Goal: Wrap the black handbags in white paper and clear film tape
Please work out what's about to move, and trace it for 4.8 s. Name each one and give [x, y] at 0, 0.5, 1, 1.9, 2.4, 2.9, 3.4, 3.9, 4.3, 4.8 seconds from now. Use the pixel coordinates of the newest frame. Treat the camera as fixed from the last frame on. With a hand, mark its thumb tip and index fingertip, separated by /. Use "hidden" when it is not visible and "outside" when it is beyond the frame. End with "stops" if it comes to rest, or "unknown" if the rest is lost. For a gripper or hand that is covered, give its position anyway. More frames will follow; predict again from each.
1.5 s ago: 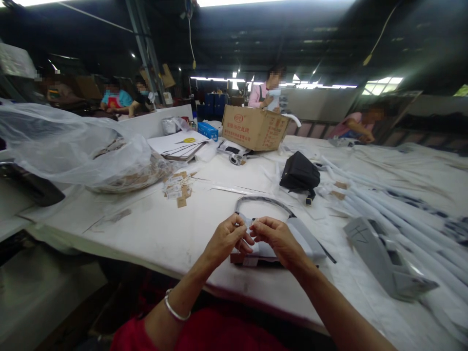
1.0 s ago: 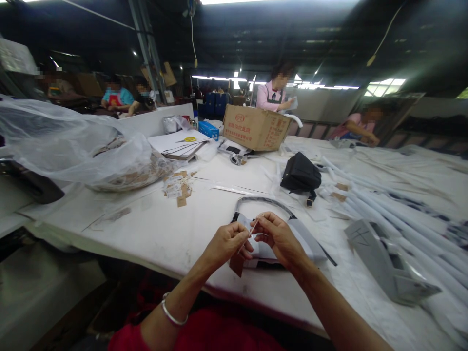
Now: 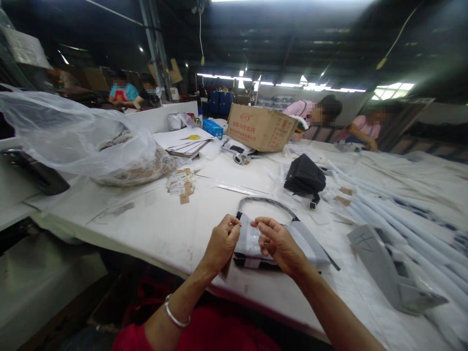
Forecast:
black handbag wrapped in white paper: [282, 246] [282, 246] [267, 244] [265, 248] [263, 248] stops
brown hang tag with string: [226, 267] [244, 260] hidden hidden hidden hidden hidden [226, 207] [223, 204] [223, 221]
left hand: [240, 227]/[241, 231] [243, 228]/[243, 232] [237, 213]/[240, 214] [232, 211]/[232, 213] [230, 205]/[230, 208] [229, 201]/[229, 205] [233, 204]/[235, 203] [228, 203]/[225, 205] [223, 197]/[219, 202] [229, 213]/[226, 213]
right hand: [257, 227]/[257, 227] [259, 207]/[258, 215] [241, 215]/[244, 212] [238, 214]/[239, 215] [235, 207]/[240, 210] [232, 203]/[234, 206] [230, 207]/[232, 205] [233, 205]/[233, 206] [227, 207]/[229, 205] [240, 212]/[232, 213]

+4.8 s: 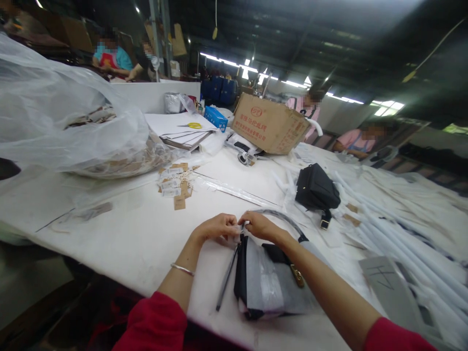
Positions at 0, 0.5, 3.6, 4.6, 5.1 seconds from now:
coiled strap wrapped in white paper: hidden hidden [400, 218] [259, 234] [252, 223]
right hand: [248, 227]/[238, 227] [248, 233]/[241, 222] [420, 234]/[412, 239] [257, 227]/[250, 225] [254, 216]/[251, 207]

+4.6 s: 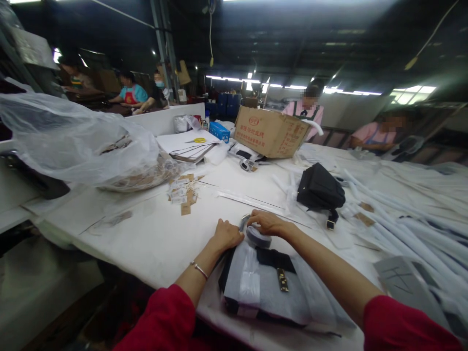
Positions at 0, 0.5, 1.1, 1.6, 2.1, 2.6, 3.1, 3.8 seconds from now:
black handbag wrapped in white paper: [276, 287] [276, 287] [272, 290] [265, 283] [265, 277] [269, 273] stops
coiled strap wrapped in white paper: [257, 235] [253, 226] [252, 236] [256, 237] stops
left hand: [242, 232]/[236, 235] [241, 232]/[235, 235] [240, 237]/[237, 230] [251, 227]/[250, 222] [254, 226]/[252, 225] [257, 225]/[253, 225] stops
right hand: [255, 228]/[249, 227] [254, 219]/[251, 210] [253, 228]/[249, 224] [254, 229]/[254, 224] [276, 225]/[272, 220] [399, 320]/[400, 328] outside outside

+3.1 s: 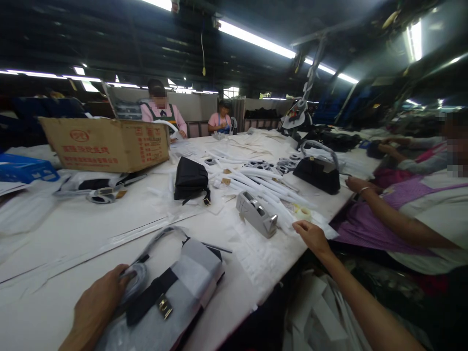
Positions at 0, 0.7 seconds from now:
right hand: [294, 223]/[294, 229] [290, 216]/[286, 208]

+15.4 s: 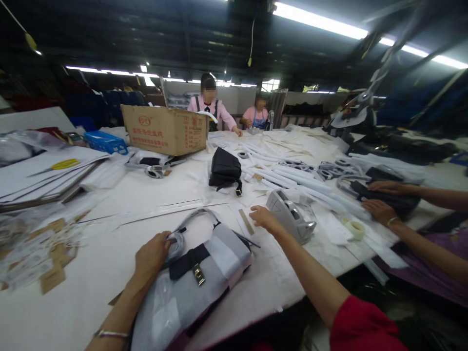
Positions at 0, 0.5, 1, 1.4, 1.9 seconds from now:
black handbag wrapped in white paper: [194, 281] [195, 287] [203, 283] [207, 281] [201, 290]
small cardboard strip: [246, 221] [244, 217] [236, 213] [229, 208] [182, 238]
left hand: [168, 240]/[170, 236] [167, 249]/[171, 242] [163, 252]/[164, 242] stops

